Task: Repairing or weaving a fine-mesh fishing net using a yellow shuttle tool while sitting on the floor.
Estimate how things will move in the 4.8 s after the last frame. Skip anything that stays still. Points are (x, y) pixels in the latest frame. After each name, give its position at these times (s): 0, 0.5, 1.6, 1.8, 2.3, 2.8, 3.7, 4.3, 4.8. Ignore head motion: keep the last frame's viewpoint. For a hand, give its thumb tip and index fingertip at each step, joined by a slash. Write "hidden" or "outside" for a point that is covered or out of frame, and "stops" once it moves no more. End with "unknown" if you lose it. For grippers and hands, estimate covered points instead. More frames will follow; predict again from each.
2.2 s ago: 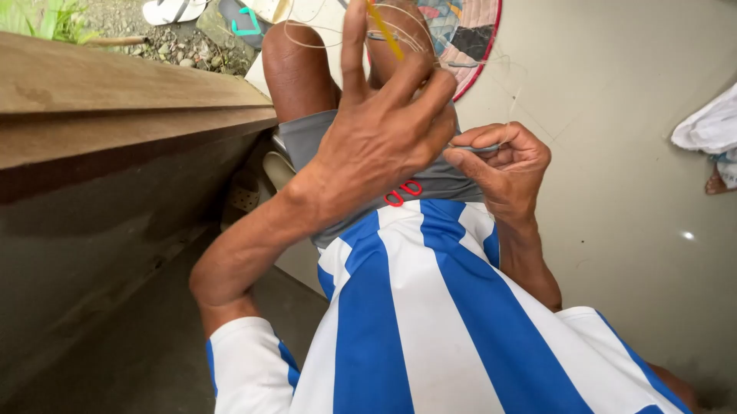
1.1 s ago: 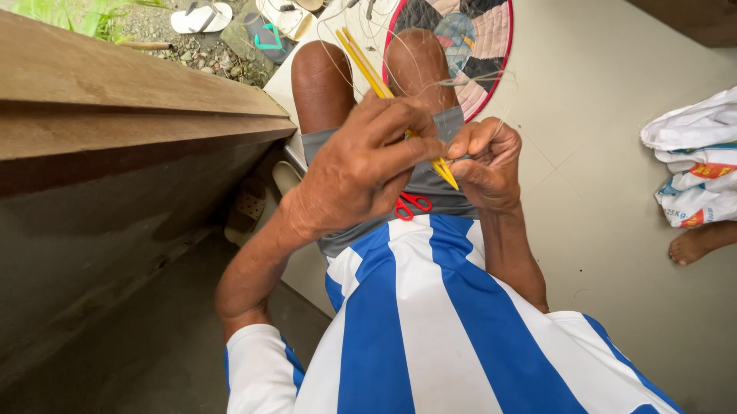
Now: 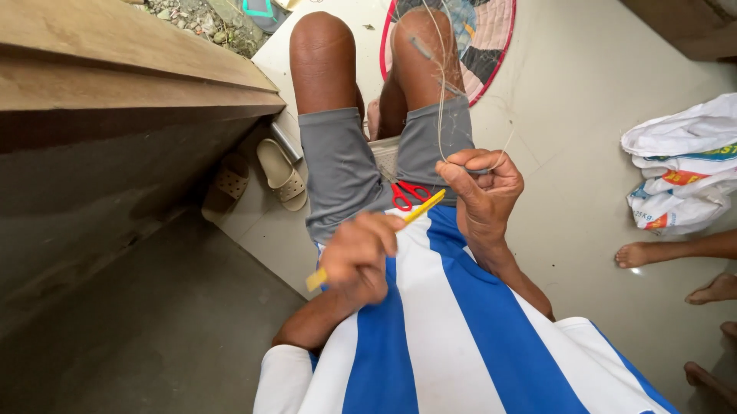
yellow netting shuttle: (380, 238) (390, 219) (398, 209) (392, 209) (376, 196) (372, 198) (396, 177) (446, 172) (426, 158)
fine-mesh fishing net with sinkers: (451, 115) (439, 120) (448, 120) (443, 110) (449, 120) (442, 117) (433, 110) (438, 110) (429, 110)
left hand: (341, 280)/(384, 264) (422, 201)/(426, 188) (427, 194)/(422, 165) (413, 202)/(425, 158) (416, 165)/(419, 166) (411, 165)/(413, 167) (416, 156)/(416, 148) (446, 176)/(455, 160) (413, 164)/(415, 151)
right hand: (447, 165)/(471, 168) (426, 178)/(450, 178) (440, 179)/(432, 164) (449, 170)/(456, 141) (438, 170)/(469, 137) (430, 169)/(473, 137) (431, 164)/(444, 135) (427, 177)/(423, 161) (434, 154)/(439, 147)

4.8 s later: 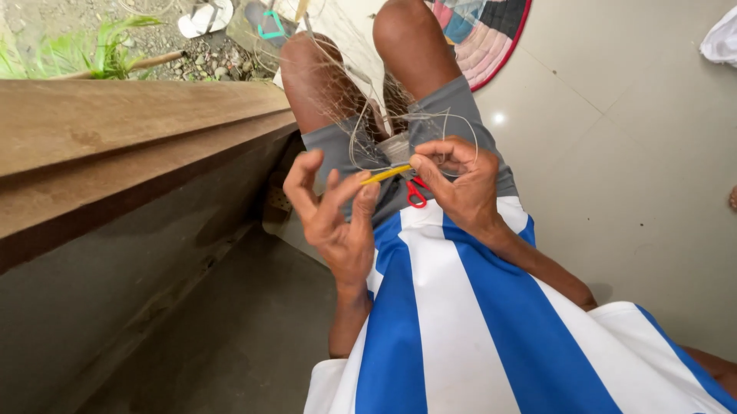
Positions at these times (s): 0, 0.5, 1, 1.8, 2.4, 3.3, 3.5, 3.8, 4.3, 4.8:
yellow netting shuttle: (386, 175) (327, 249) (373, 264) (316, 245) (301, 261) (316, 242) (312, 189) (292, 229) (362, 190) (356, 186)
fine-mesh fishing net with sinkers: (397, 115) (386, 126) (381, 128) (385, 125) (379, 124) (396, 112) (400, 104) (395, 106) (400, 89) (388, 98)
left hand: (374, 183)/(372, 171) (289, 336)/(254, 336) (383, 359)/(387, 344) (320, 264)/(305, 229) (345, 253)/(359, 268) (361, 189)/(384, 194) (345, 144)/(370, 140) (425, 231)/(361, 190) (396, 179)/(388, 186) (376, 188)/(380, 177)
right hand: (414, 157)/(419, 147) (413, 177)/(417, 165) (425, 168)/(429, 168) (440, 171)/(434, 163) (386, 191)/(383, 186) (453, 184)/(452, 178) (448, 170)/(447, 171) (478, 185)/(468, 189) (450, 185)/(452, 187) (457, 166)/(454, 169)

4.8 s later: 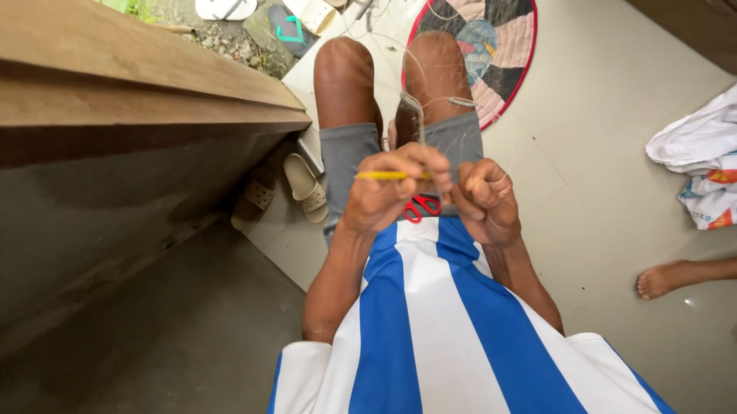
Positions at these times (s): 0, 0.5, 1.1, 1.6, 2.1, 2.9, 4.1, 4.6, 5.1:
yellow netting shuttle: (394, 176) (331, 234) (396, 139) (407, 89) (454, 197) (645, 82) (538, 80) (565, 149) (550, 94)
fine-mesh fishing net with sinkers: (432, 109) (373, 135) (458, 103) (473, 69) (484, 79) (544, 111) (575, 114) (532, 153) (543, 39)
left hand: (413, 182)/(419, 173) (354, 232)/(359, 218) (406, 146)/(414, 133) (413, 96)/(425, 76) (467, 197)/(480, 194) (606, 54)/(650, 37) (585, 107)/(603, 106) (603, 118)/(579, 122) (574, 153)/(573, 158)
right hand: (478, 185)/(474, 188) (449, 152)/(408, 108) (553, 131)/(547, 127) (559, 73)/(552, 59) (552, 88)/(543, 78) (528, 161)/(564, 141) (595, 123)/(636, 127) (560, 130)/(583, 96) (550, 150)/(577, 128)

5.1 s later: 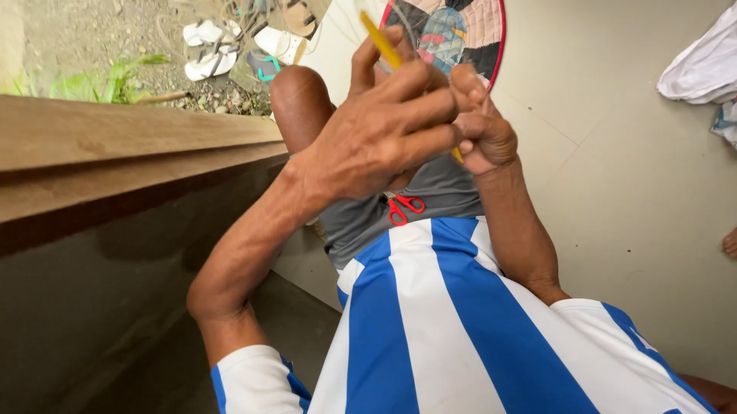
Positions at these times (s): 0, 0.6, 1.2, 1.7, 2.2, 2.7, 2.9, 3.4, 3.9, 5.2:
yellow netting shuttle: (409, 80) (415, 106) (464, 197) (395, 189) (438, 229) (629, 176) (539, 97) (399, 123) (421, 121) (457, 172)
fine-mesh fishing net with sinkers: (409, 29) (381, 47) (439, 96) (463, 92) (463, 95) (485, 90) (449, 60) (426, 70) (430, 66) (416, 80)
left hand: (454, 128)/(453, 133) (441, 155)/(457, 162) (449, 255)/(453, 258) (400, 184)/(410, 163) (474, 232)/(478, 223) (660, 195)/(706, 162) (579, 108)/(617, 87) (468, 116)/(466, 125) (476, 150)/(464, 152) (471, 219)/(495, 215)
right hand: (455, 127)/(477, 99) (461, 112)/(474, 93) (525, 131)/(538, 113) (549, 112)/(549, 98) (567, 126)/(562, 100) (574, 140)/(575, 96) (567, 137)/(564, 96) (562, 126)/(560, 106) (547, 135)/(540, 120) (470, 114)/(488, 108)

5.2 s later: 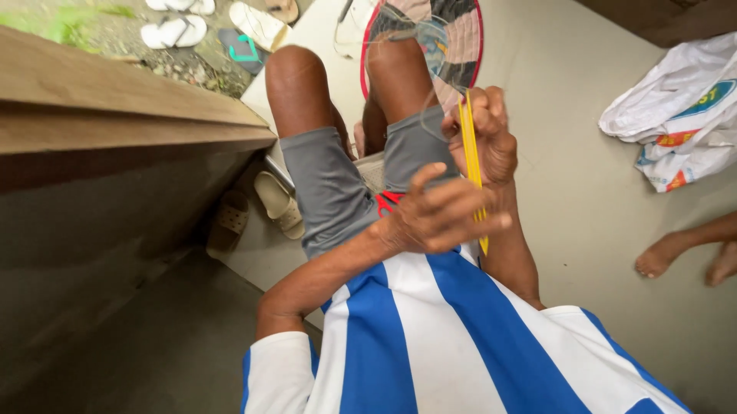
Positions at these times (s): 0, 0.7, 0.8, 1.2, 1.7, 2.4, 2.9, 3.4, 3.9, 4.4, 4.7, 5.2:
yellow netting shuttle: (473, 170) (413, 205) (419, 209) (396, 220) (406, 242) (423, 253) (431, 245) (419, 246) stops
fine-mesh fishing net with sinkers: (432, 75) (441, 75) (440, 80) (441, 82) (439, 75) (443, 87) (425, 93) (401, 107) (411, 113) (428, 98) (404, 111) (401, 105)
left hand: (482, 218)/(509, 215) (445, 191)/(450, 172) (452, 194)/(457, 179) (424, 208)/(432, 197) (434, 237)/(444, 228) (454, 252)/(464, 245) (464, 242)/(470, 235) (451, 238)/(455, 233) (445, 244)/(449, 240) (443, 249)/(445, 246) (446, 247)/(449, 247) (443, 249)/(445, 251)
right hand: (481, 116)/(497, 114) (516, 121)/(515, 111) (517, 124)/(515, 115) (504, 135)/(509, 125) (501, 128)/(510, 114) (484, 129)/(506, 132) (461, 154)/(469, 150) (427, 171)/(429, 155) (430, 183)/(437, 169) (440, 168)/(450, 155) (459, 161)/(441, 154) (445, 174)/(431, 160)

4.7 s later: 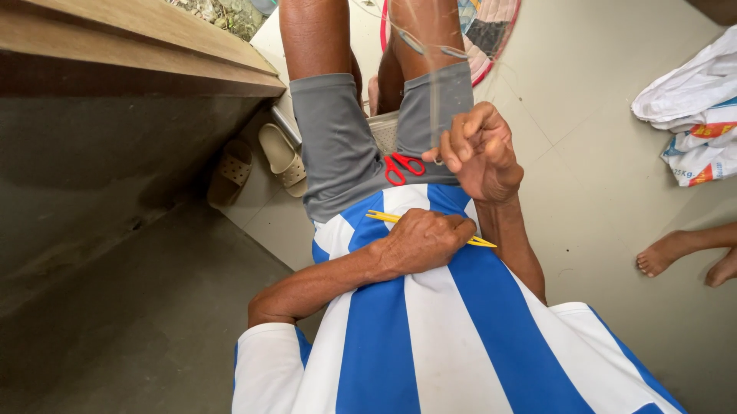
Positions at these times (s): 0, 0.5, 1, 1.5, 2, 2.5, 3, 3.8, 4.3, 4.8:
yellow netting shuttle: (431, 229) (429, 230) (441, 250) (449, 256) (455, 261) (463, 258) (586, 222) (391, 139) (439, 141) (484, 191)
fine-mesh fishing net with sinkers: (440, 80) (436, 73) (457, 58) (460, 55) (472, 52) (460, 49) (463, 45) (449, 78) (443, 80) (470, 59)
left hand: (460, 231)/(464, 231) (458, 233)/(459, 235) (477, 252)/(479, 251) (485, 262)/(488, 255) (490, 267)/(488, 265) (500, 260)/(502, 258) (612, 231)/(618, 221) (448, 129)/(448, 127) (486, 158)/(500, 142) (480, 244)/(500, 246)
right hand: (492, 142)/(472, 132) (473, 155)/(461, 138) (506, 99)/(500, 106) (499, 99)/(497, 105) (496, 101)/(499, 114) (524, 115)/(519, 116) (525, 218)/(542, 199) (499, 138)/(489, 134) (473, 148)/(465, 156) (485, 137)/(477, 146)

